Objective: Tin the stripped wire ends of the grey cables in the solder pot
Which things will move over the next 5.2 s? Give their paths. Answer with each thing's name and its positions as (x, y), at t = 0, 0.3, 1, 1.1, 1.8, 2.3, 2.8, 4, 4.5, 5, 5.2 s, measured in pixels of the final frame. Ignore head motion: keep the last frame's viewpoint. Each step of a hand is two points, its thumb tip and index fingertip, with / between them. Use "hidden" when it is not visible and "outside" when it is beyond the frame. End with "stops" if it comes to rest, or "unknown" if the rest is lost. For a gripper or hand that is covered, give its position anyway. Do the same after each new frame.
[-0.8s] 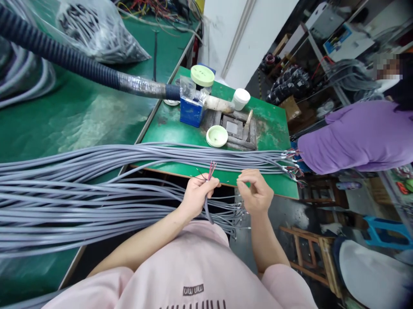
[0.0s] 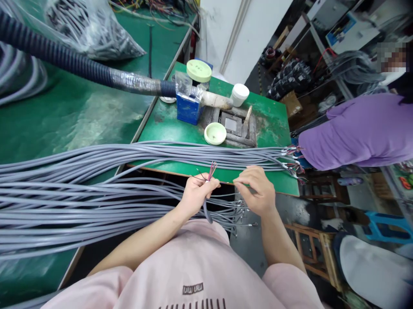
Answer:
grey cable with stripped wire ends: (206, 209) (207, 209) (208, 207) (209, 207) (221, 203) (217, 188) (263, 182) (238, 156) (243, 157) (247, 155) (244, 153)
left hand: (220, 179)/(216, 186) (222, 182)/(217, 189) (221, 178)/(217, 184) (221, 178)/(218, 184) (227, 187)/(224, 189) (217, 172)/(219, 180) (224, 190)/(226, 189) (211, 171)/(213, 174) stops
right hand: (236, 183)/(234, 185) (229, 188)/(226, 186) (236, 178)/(235, 181) (231, 182)/(230, 179) (249, 166)/(248, 171) (224, 194)/(211, 193) (249, 142)/(243, 134) (227, 114)/(224, 118) (230, 110)/(227, 114) (251, 106)/(247, 109) (249, 107)/(245, 109)

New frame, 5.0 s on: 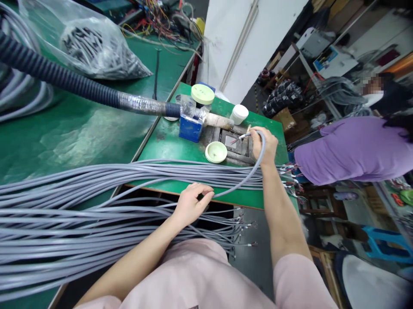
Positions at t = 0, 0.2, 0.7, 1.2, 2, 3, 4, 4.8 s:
grey cable with stripped wire ends: (248, 177) (246, 174) (244, 172) (246, 174) (233, 221) (236, 225) (248, 199) (244, 196)
left hand: (212, 193)/(214, 195) (212, 192)/(213, 194) (212, 192)/(213, 193) (212, 192)/(213, 193) (232, 213)/(235, 213) (227, 207)/(222, 208) (214, 194)/(216, 195) (214, 193)/(216, 195)
right hand: (252, 130)/(248, 131) (250, 130)/(246, 131) (248, 130)/(244, 131) (250, 132)/(246, 133) (231, 225)/(230, 222) (222, 222)/(224, 212) (245, 146)/(245, 150) (238, 143)/(239, 145)

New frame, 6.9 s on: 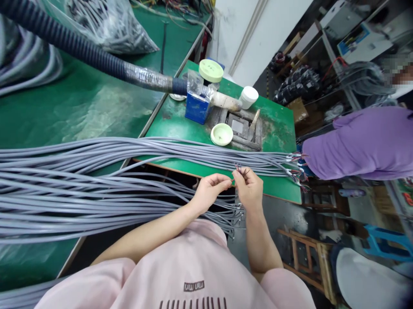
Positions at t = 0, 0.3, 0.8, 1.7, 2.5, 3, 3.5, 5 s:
grey cable with stripped wire ends: (236, 197) (251, 189) (247, 180) (247, 178) (234, 195) (232, 197) (240, 200) hidden
left hand: (233, 182)/(231, 182) (222, 173)/(224, 172) (221, 174)/(222, 174) (221, 174)/(223, 174) (230, 180)/(230, 176) (228, 176)/(227, 180) (223, 169)/(224, 174) (233, 194)/(233, 191)
right hand: (235, 171)/(234, 176) (252, 144)/(254, 151) (247, 126)/(247, 129) (245, 127)/(246, 127) (227, 180)/(229, 161) (225, 181)/(226, 163) (240, 179)/(234, 164) (315, 198)/(304, 191)

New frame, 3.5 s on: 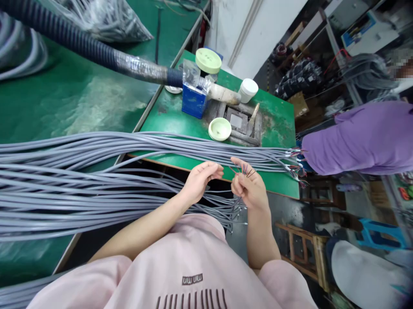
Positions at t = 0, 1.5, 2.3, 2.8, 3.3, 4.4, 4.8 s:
grey cable with stripped wire ends: hidden (254, 200) (218, 223) (216, 221) (214, 222) (216, 222) (234, 215)
left hand: (220, 164)/(221, 170) (231, 190)/(231, 187) (242, 191)/(234, 195) (227, 172)/(224, 178) (224, 170)/(221, 175) (226, 177)/(226, 176) (231, 182)/(231, 184)
right hand: (237, 174)/(232, 159) (313, 193)/(303, 187) (234, 206)/(223, 208) (229, 195)/(221, 200) (226, 193)/(219, 198) (225, 189)/(220, 198) (234, 177)/(225, 177)

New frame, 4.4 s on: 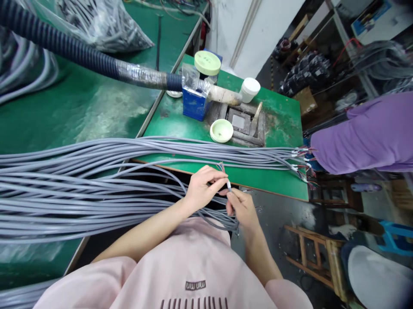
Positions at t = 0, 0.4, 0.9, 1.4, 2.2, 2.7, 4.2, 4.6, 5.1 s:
grey cable with stripped wire ends: (218, 226) (237, 219) (235, 215) (232, 214) (246, 185) (247, 184) (252, 179) (250, 180) (248, 183)
left hand: (227, 179)/(228, 179) (233, 185)/(233, 186) (229, 178)/(228, 180) (228, 175)/(226, 177) (218, 170)/(220, 170) (219, 171)/(219, 171) stops
right hand: (228, 192)/(222, 201) (236, 180)/(227, 179) (231, 184)/(227, 182) (231, 175)/(229, 177) (229, 127)/(232, 133) (223, 128)/(225, 133) (247, 117)/(249, 123) (234, 122)/(239, 130) (223, 128)/(226, 135)

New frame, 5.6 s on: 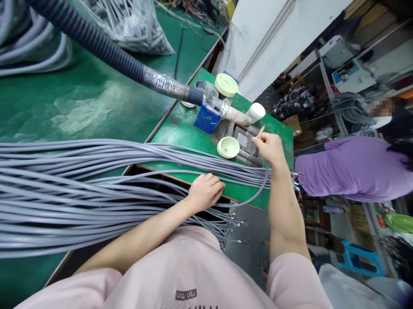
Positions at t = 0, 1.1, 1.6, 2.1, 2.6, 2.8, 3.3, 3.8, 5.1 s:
grey cable with stripped wire ends: (254, 197) (255, 197) (235, 213) (235, 218) (231, 218) (232, 222) (231, 218) (229, 217) (238, 236)
left hand: (223, 188)/(223, 187) (224, 188)/(223, 187) (231, 189)/(228, 186) (230, 198)/(233, 195) (236, 205)/(235, 205) (238, 211)/(234, 211) (234, 202)/(232, 202) (233, 196)/(229, 198) (223, 186)/(221, 186)
right hand: (253, 138)/(254, 145) (258, 139)/(259, 146) (231, 184)/(230, 192) (234, 197)/(235, 185) (238, 198)/(235, 199) (232, 194)/(231, 200) (241, 198)/(235, 197) (242, 204)/(237, 198) (230, 227)/(229, 219)

